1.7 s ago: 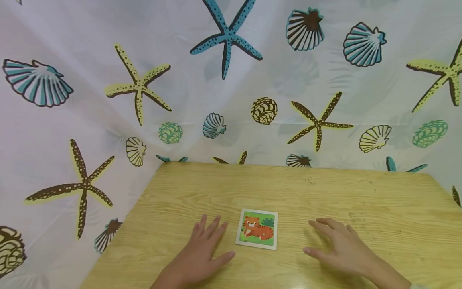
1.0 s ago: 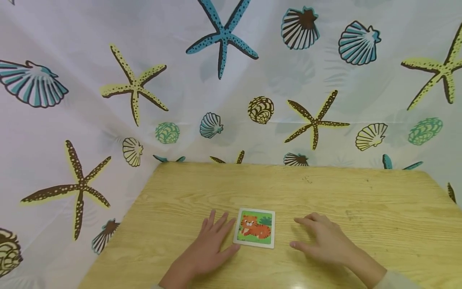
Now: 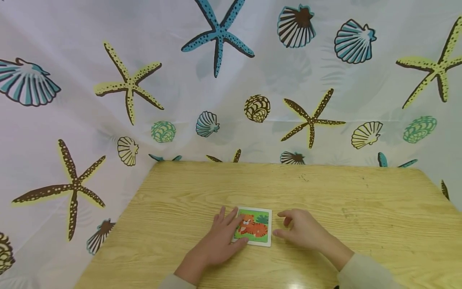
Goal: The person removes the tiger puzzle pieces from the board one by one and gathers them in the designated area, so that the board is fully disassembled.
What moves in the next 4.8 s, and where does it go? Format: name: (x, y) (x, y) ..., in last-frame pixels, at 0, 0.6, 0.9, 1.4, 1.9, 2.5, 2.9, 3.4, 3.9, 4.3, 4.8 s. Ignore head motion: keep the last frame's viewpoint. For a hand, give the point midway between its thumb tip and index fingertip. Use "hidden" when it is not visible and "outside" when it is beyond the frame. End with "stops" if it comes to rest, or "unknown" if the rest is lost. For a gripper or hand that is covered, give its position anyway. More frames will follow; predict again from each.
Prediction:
right hand: (259, 216) (253, 214) (252, 214) (249, 213) stops

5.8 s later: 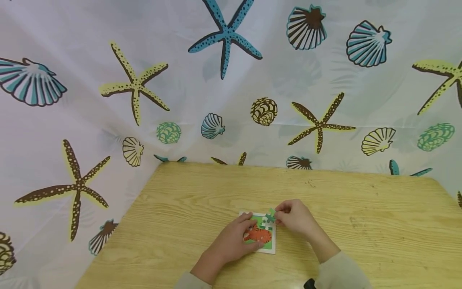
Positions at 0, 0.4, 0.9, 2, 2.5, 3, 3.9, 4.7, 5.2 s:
green puzzle piece with teal leaves: (271, 216) (275, 213) (283, 215) (285, 219) (285, 219) (286, 220) hidden hidden hidden
right hand: (259, 206) (261, 205) (268, 206) (271, 211) (272, 211) (272, 209) (258, 215) (255, 223) (256, 225)

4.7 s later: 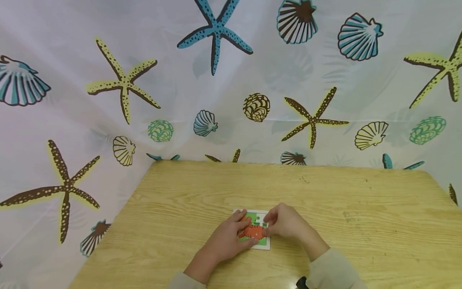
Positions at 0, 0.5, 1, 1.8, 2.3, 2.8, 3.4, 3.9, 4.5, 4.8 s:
orange tiger-back puzzle piece: (261, 230) (261, 230) (261, 230) (261, 228) (260, 226) (262, 225) (265, 223) (268, 222) (274, 219) (274, 220)
right hand: (249, 220) (250, 222) (250, 219) (249, 215) (250, 214) (251, 213) (254, 213) (256, 211) (261, 208) (262, 209)

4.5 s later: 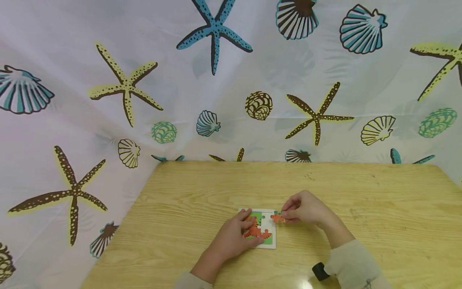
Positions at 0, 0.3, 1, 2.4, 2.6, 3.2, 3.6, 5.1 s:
orange tiger-back puzzle piece: (279, 218) (279, 219) (284, 220) (295, 216) (296, 216) (301, 214) stops
right hand: (265, 207) (266, 208) (271, 209) (280, 206) (282, 205) (286, 204) stops

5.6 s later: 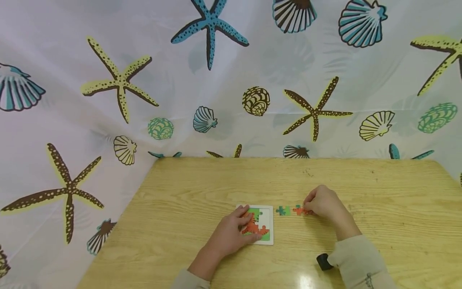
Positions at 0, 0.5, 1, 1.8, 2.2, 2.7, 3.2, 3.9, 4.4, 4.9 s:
right hand: (285, 201) (287, 202) (287, 202) (284, 189) (283, 191) (278, 194) (275, 197) (271, 199) (269, 201) (265, 202)

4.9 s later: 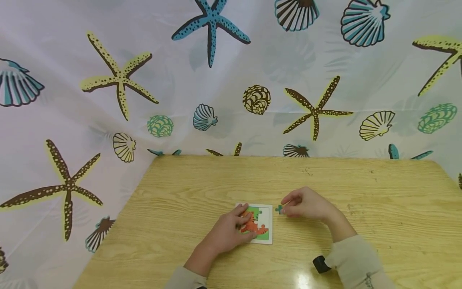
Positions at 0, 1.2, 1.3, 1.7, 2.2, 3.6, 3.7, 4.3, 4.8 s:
right hand: (264, 201) (252, 216) (252, 217) (250, 219) (250, 220) (249, 220) stops

